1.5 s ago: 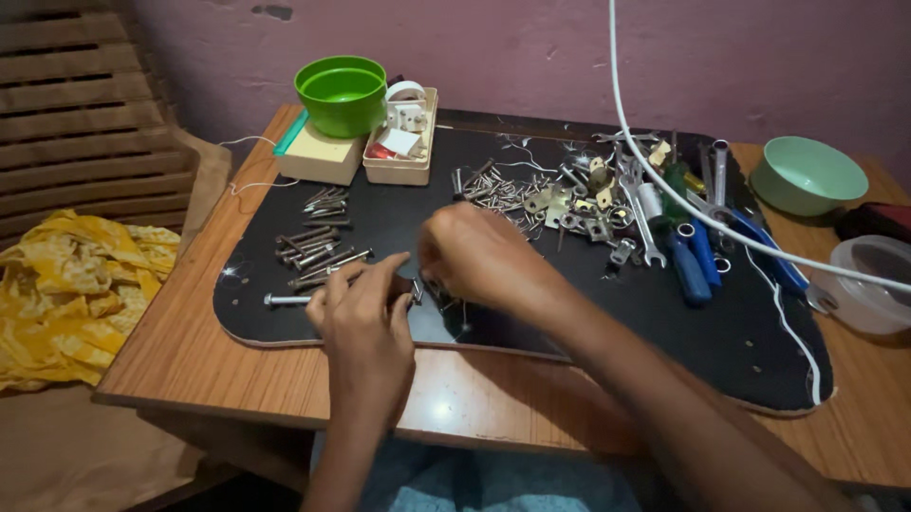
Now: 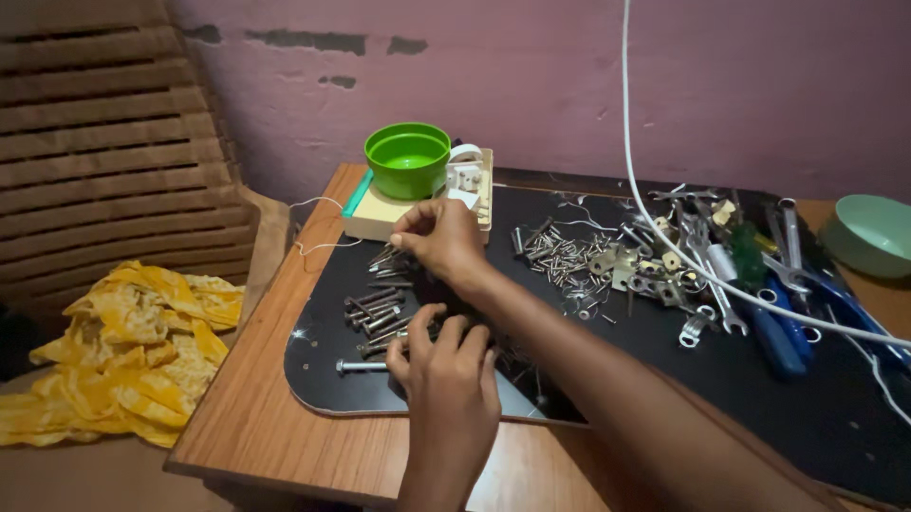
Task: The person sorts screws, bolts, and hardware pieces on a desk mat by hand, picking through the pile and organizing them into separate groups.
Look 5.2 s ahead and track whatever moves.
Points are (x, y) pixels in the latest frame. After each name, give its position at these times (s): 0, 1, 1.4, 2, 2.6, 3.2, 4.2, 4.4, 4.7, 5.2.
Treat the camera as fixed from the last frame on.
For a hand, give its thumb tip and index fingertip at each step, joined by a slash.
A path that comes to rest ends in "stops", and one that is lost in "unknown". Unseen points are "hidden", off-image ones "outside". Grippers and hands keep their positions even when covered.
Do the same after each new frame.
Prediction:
bunch of short silver screws: (518, 367) (518, 367) (518, 367) (518, 367) (528, 353) (530, 349) (538, 348) stops
left hand: (490, 358)/(487, 335) (500, 353)/(492, 334) (496, 353)/(504, 315) (517, 361)/(515, 339) (526, 363)/(520, 325) (525, 356)/(519, 328) (502, 280)/(502, 265) (505, 286)/(502, 267) (511, 297)/(507, 278) (513, 299)/(507, 281)
right hand: (395, 239)/(399, 233) (516, 257)/(506, 247) (592, 296)/(569, 285) (566, 373)/(550, 334) (557, 346)/(530, 306) (562, 347)/(533, 303) (609, 275)/(590, 266) (617, 282)/(599, 276) (638, 284)/(597, 273) (611, 297)/(604, 292)

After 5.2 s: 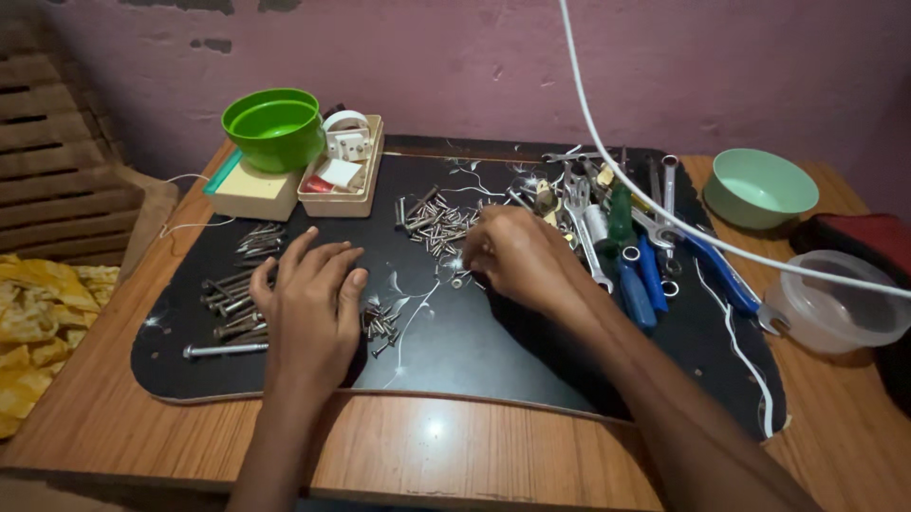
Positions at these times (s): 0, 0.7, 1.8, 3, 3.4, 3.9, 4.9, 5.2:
left hand: (358, 272)/(358, 253) (359, 274)/(361, 256) (319, 295)/(341, 254) (401, 249)/(420, 242) (395, 251)/(420, 241) (400, 251)/(414, 246) (411, 258)/(417, 245) (412, 258)/(420, 245)
right hand: (477, 263)/(470, 259) (468, 258)/(467, 248) (428, 297)/(408, 293) (475, 255)/(473, 250) (470, 252)/(441, 239) (450, 269)/(439, 261) (442, 266)/(436, 257) (441, 264)/(438, 258)

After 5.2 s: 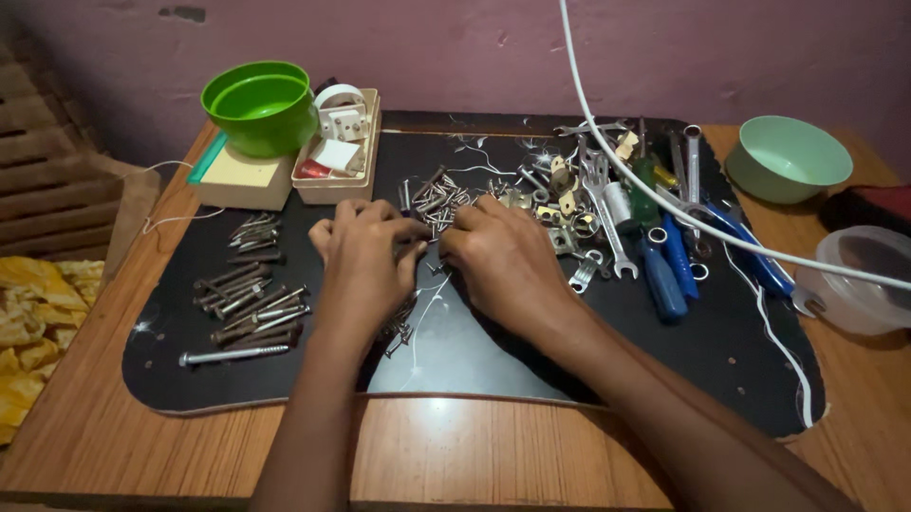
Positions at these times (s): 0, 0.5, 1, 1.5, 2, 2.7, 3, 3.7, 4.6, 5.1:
left hand: (419, 250)/(428, 235) (412, 248)/(422, 238) (380, 215)/(388, 205) (379, 219)/(387, 206) (373, 218)/(380, 205) (370, 219)/(380, 205) (371, 218)/(379, 206) (373, 221)/(381, 211) (421, 268)/(422, 255) (435, 280)/(427, 265)
right hand: (453, 257)/(450, 251) (443, 249)/(441, 240) (414, 304)/(405, 285) (419, 287)/(393, 287) (426, 312)/(420, 303) (451, 297)/(440, 312) (446, 298)/(434, 309) (482, 238)/(472, 232) (449, 275)/(446, 262) (445, 266)/(452, 264)

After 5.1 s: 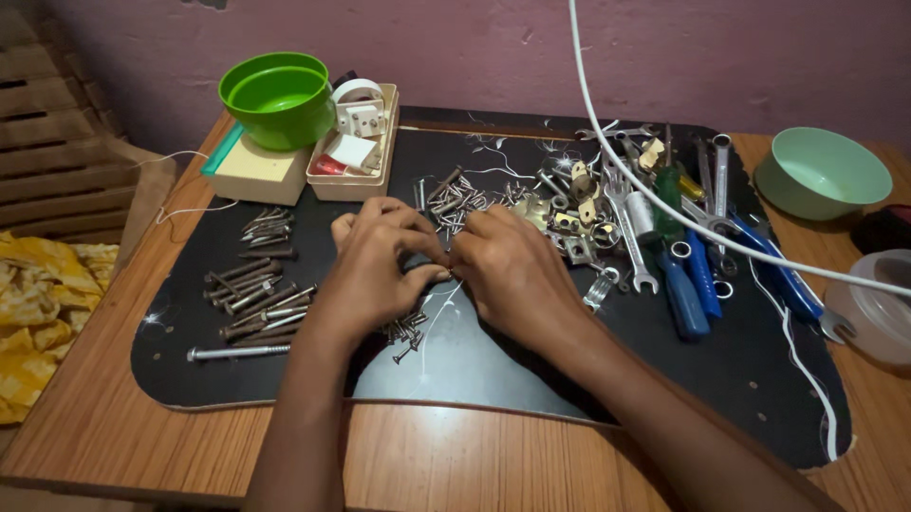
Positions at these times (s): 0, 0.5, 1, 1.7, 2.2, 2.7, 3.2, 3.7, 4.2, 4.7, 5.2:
short silver screw: (451, 266) hidden hidden (417, 277) (414, 299) hidden hidden hidden hidden hidden hidden
left hand: (447, 280)/(440, 264) (448, 275)/(441, 263) (432, 258)/(436, 249) (376, 222)/(397, 207) (362, 208)/(376, 194) (368, 212)/(377, 198) (382, 217)/(391, 204) (435, 242)/(417, 215) (367, 197)/(370, 187) (325, 260)/(338, 235) (343, 262)/(350, 233)
right hand: (459, 266)/(466, 264) (477, 264)/(483, 257) (481, 241)/(456, 216) (428, 280)/(421, 266) (429, 302)/(415, 292) (438, 298)/(415, 279) (435, 289)/(415, 271) (447, 257)/(443, 239) (444, 263)/(430, 248) (414, 293)/(408, 283) (390, 316)/(384, 302)

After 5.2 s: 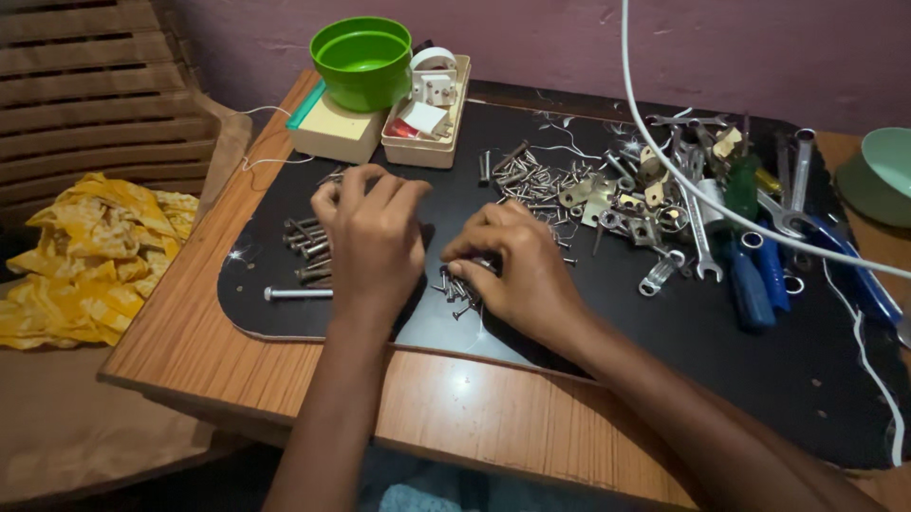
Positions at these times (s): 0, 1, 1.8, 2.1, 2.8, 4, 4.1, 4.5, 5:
slim steel screw: hidden hidden hidden hidden hidden (521, 171) (518, 171) (504, 183) (498, 169)
left hand: (413, 217)/(424, 189) (414, 223)/(429, 204) (417, 224)/(432, 202) (413, 223)/(432, 201) (446, 180)/(456, 164) (506, 179)/(508, 159) (504, 176)/(503, 156) (490, 184)/(498, 161) (470, 176)/(487, 168)
right hand: (453, 271)/(449, 257) (465, 266)/(440, 212) (512, 210)/(502, 175) (520, 208)/(513, 194) (541, 202)/(531, 205) (531, 160)/(518, 148) (529, 165)/(512, 160) (509, 192)/(504, 177) (507, 185)/(510, 172)

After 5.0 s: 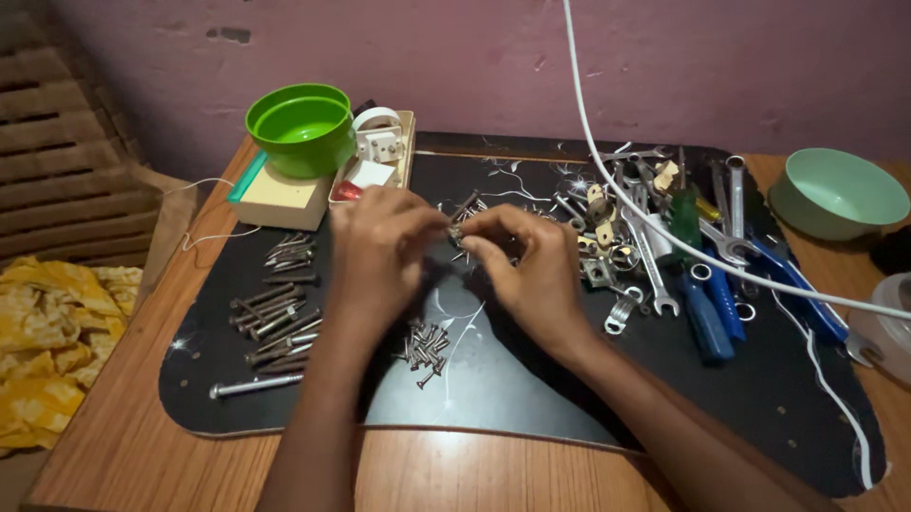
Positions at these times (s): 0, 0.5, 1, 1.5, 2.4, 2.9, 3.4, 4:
left hand: (425, 236)/(442, 226) (255, 231)/(268, 216) (256, 260)/(277, 238) (274, 252)/(280, 243) (402, 234)/(421, 217) (436, 259)/(447, 249) (434, 260)/(444, 254) (437, 264)/(443, 257)
right hand: (463, 245)/(464, 231) (477, 235)/(463, 214) (482, 235)/(467, 218) (481, 237)/(467, 219) (514, 235)/(493, 224) (498, 251)/(495, 241) (498, 260)/(484, 255) (491, 267)/(490, 265)

